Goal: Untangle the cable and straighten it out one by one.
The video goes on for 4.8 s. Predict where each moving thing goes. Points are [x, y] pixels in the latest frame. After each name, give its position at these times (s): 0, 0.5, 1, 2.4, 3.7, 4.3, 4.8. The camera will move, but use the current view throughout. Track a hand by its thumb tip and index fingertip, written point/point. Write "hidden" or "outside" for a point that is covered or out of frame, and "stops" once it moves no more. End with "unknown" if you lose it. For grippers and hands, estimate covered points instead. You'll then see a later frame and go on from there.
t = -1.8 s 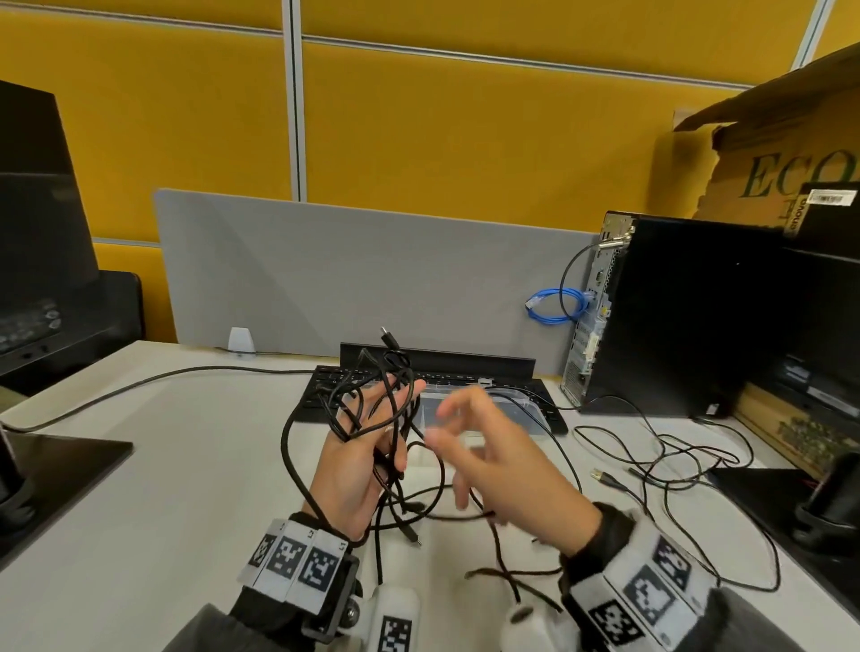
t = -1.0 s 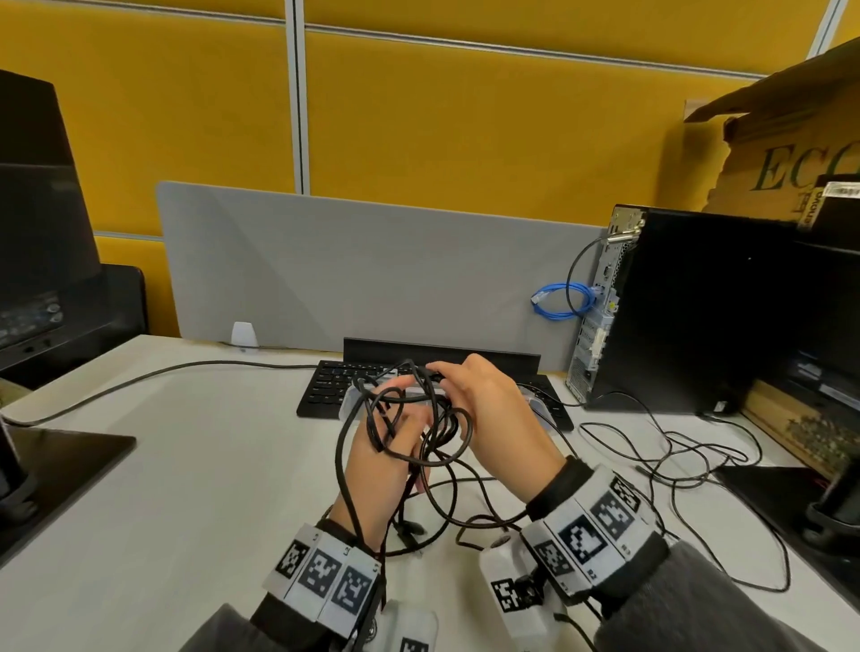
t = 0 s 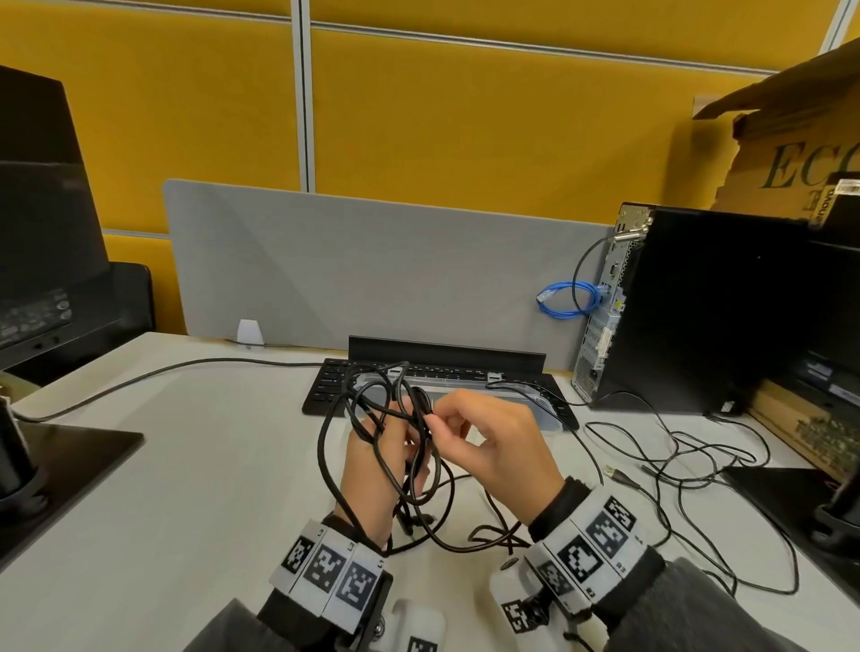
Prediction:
tangled bundle of black cables: [390, 423] [390, 423] [391, 416] [326, 382] [353, 406] [226, 384] [247, 391]
thin black cable: hidden hidden hidden [628, 339] [553, 413] [502, 564] [590, 554]
left hand: [404, 402]/[426, 428] [408, 398]/[420, 433] [414, 394]/[421, 391] [320, 350]/[337, 338] [373, 400]/[371, 378] [271, 382]/[242, 348] [304, 395]/[283, 369]
right hand: [432, 416]/[433, 428] [438, 425]/[438, 431] [438, 431]/[443, 446] [747, 326]/[721, 372] [617, 395]/[611, 412] [573, 545]/[567, 511] [628, 522]/[609, 503]

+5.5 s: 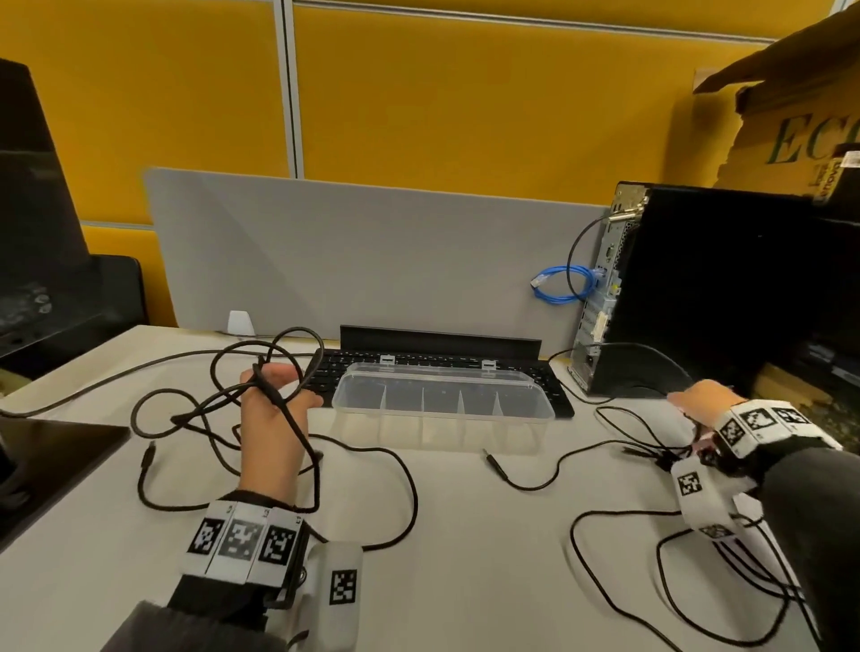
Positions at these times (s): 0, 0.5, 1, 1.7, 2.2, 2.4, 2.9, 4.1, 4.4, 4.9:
tangled bundle of black cables: [258, 387] [385, 416] [435, 404] [440, 423] [439, 429] [434, 432] [438, 436] [463, 435] [458, 447] [454, 439]
thin black cable: [638, 430] [709, 437] stops
left hand: [315, 389]/[294, 366] [440, 418]/[419, 393] [447, 446]/[450, 390] [416, 423]/[409, 405] [364, 375]/[375, 391] [357, 377]/[371, 388] [374, 388]/[383, 405] [451, 451]/[417, 425] [449, 463]/[441, 436] [447, 435]/[450, 455]
right hand: [672, 404]/[681, 408] [421, 428]/[434, 457] [536, 308]/[517, 337] [540, 332]/[517, 351] [576, 360]/[552, 374] [556, 378]/[528, 392] [480, 430]/[460, 425] [511, 402]/[514, 382] [491, 418]/[486, 388] [496, 410]/[505, 389]

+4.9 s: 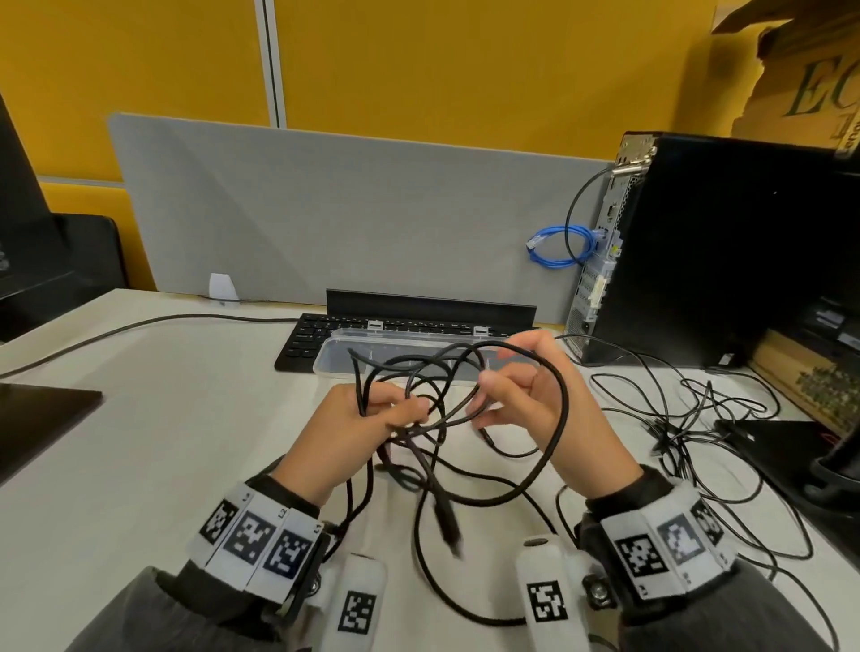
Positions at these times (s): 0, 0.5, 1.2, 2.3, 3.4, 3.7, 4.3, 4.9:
tangled bundle of black cables: [437, 403] [423, 404] [413, 413] [407, 393] [427, 419] [440, 406] [426, 415] [422, 421]
left hand: [430, 399]/[432, 420] [399, 371]/[402, 399] [376, 343]/[379, 393] [327, 312]/[358, 373] [414, 419]/[411, 409] [384, 385]/[401, 398] [363, 363]/[369, 373] [381, 367]/[392, 374]
right hand: [481, 373]/[492, 351] [520, 359]/[527, 370] [482, 374]/[471, 365] [508, 329]/[520, 362] [458, 321]/[432, 316] [515, 289]/[497, 278] [485, 395]/[489, 352] [446, 396]/[457, 394]

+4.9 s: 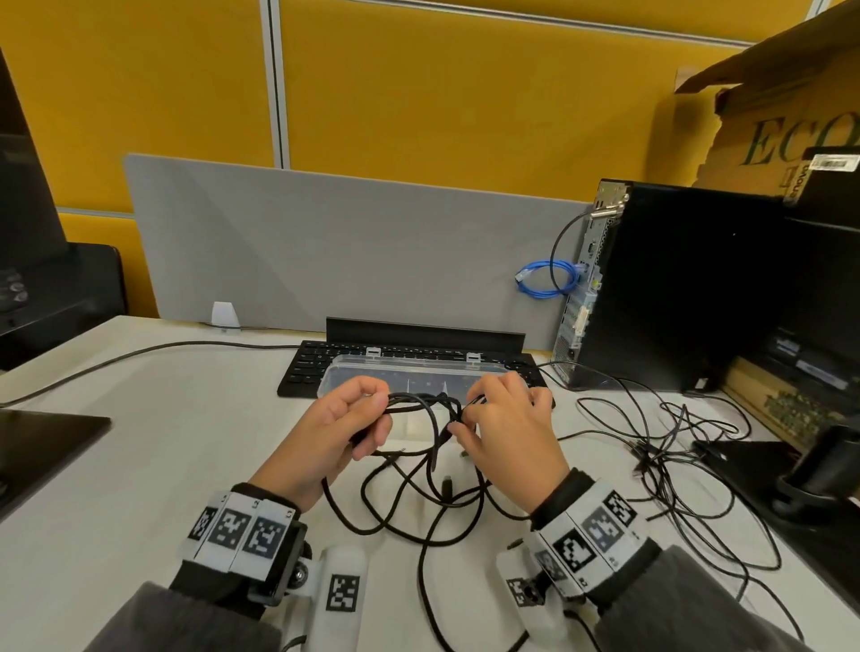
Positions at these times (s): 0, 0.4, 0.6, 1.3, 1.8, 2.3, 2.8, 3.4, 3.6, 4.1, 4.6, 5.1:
tangled bundle of black cables: [423, 444] [433, 453] [430, 453] [428, 453] [416, 456] [394, 448] [384, 443] [368, 445] [370, 449] [418, 429] [412, 415] [425, 413]
left hand: [387, 394]/[397, 400] [390, 403]/[384, 416] [380, 389]/[391, 400] [398, 419]/[385, 398] [367, 383]/[346, 405] [331, 360]/[304, 397] [310, 356]/[288, 383] [313, 355]/[283, 384] [327, 362]/[307, 390] [356, 372]/[351, 416] [389, 396]/[418, 407] [358, 358]/[365, 406]
right hand: [444, 420]/[454, 418] [504, 367]/[498, 394] [510, 362]/[500, 386] [505, 377]/[488, 398] [541, 352]/[525, 374] [614, 377]/[631, 393] [631, 432]/[645, 430] [416, 421]/[411, 404] [412, 433]/[418, 429] [468, 373]/[463, 394] [449, 380]/[469, 336] [471, 405]/[479, 405]

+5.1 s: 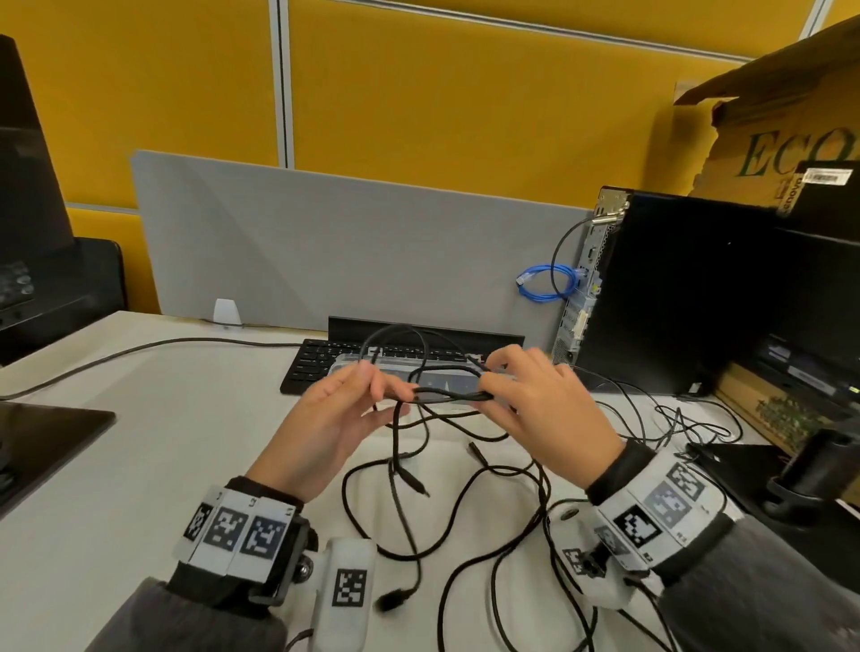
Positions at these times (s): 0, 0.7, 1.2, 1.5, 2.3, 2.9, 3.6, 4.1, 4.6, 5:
tangled bundle of black cables: [433, 410] [550, 435] [566, 447] [556, 473] [574, 503] [547, 513] [566, 529] [570, 521] [573, 498] [535, 506]
thick black cable: hidden hidden hidden hidden hidden hidden [642, 361] [504, 421] [507, 334] [418, 294]
left hand: [369, 355]/[376, 402] [263, 343]/[312, 340] [246, 286]/[236, 309] [532, 453]/[509, 434] [478, 421]/[470, 426] [471, 419]/[443, 430] [414, 421]/[391, 463] [477, 377]/[480, 407] [470, 295]/[500, 318] [321, 250]/[354, 262]
right hand: [477, 404]/[484, 404] [605, 389]/[600, 395] [595, 407]/[594, 417] [568, 394]/[573, 414] [553, 398]/[553, 406] [493, 425]/[486, 413] [647, 372]/[633, 371] [628, 385]/[641, 367] [489, 422]/[495, 387] [552, 392]/[562, 413]

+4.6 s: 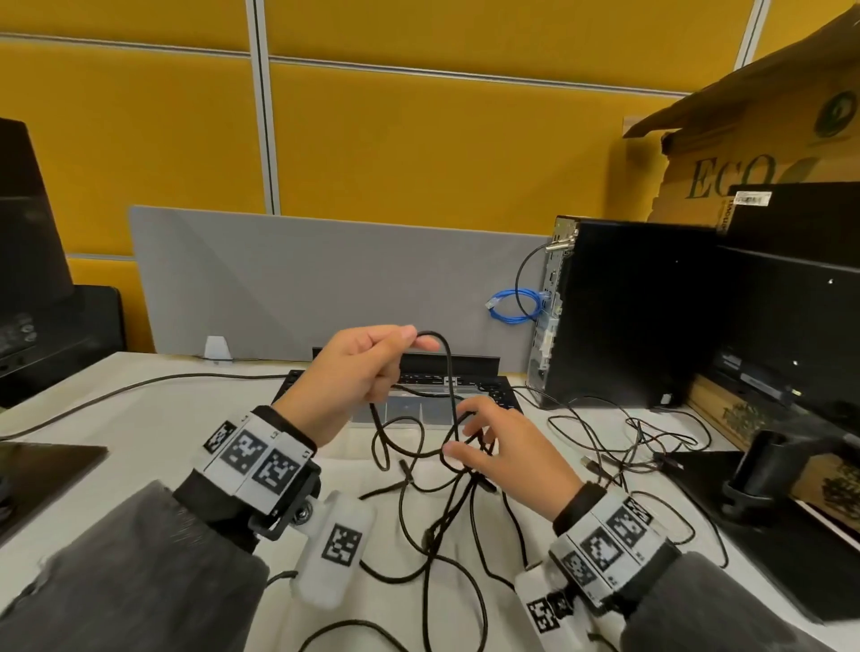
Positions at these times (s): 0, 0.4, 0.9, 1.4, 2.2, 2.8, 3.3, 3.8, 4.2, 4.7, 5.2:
tangled bundle of black cables: [437, 484] [443, 502] [438, 528] [438, 528] [438, 528] [438, 528] [471, 507] [373, 517] [271, 475] stops
thick black cable: [443, 356] [370, 325] [420, 353] [446, 332] [544, 309] [622, 290] hidden hidden hidden hidden hidden
thin black USB cable: hidden hidden hidden hidden hidden hidden [499, 594] [530, 552] [526, 562] [528, 388] [523, 372]
left hand: [409, 324]/[438, 342] [282, 291]/[310, 300] [372, 318]/[395, 341] [338, 363]/[324, 392] [353, 373]/[360, 401] [453, 424]/[459, 404] [427, 464]/[424, 479] [276, 402]/[254, 423] [475, 474]/[471, 446] [560, 440]/[554, 405] [470, 413]/[482, 431]
right hand: [442, 437]/[449, 406] [500, 407]/[508, 426] [427, 427]/[447, 331] [597, 293]/[602, 308] [655, 307]/[647, 326] [611, 341]/[616, 350] [518, 501]/[513, 476] [593, 496]/[602, 506] [531, 641]/[551, 620] [542, 361]/[534, 380] [660, 331]/[650, 332]

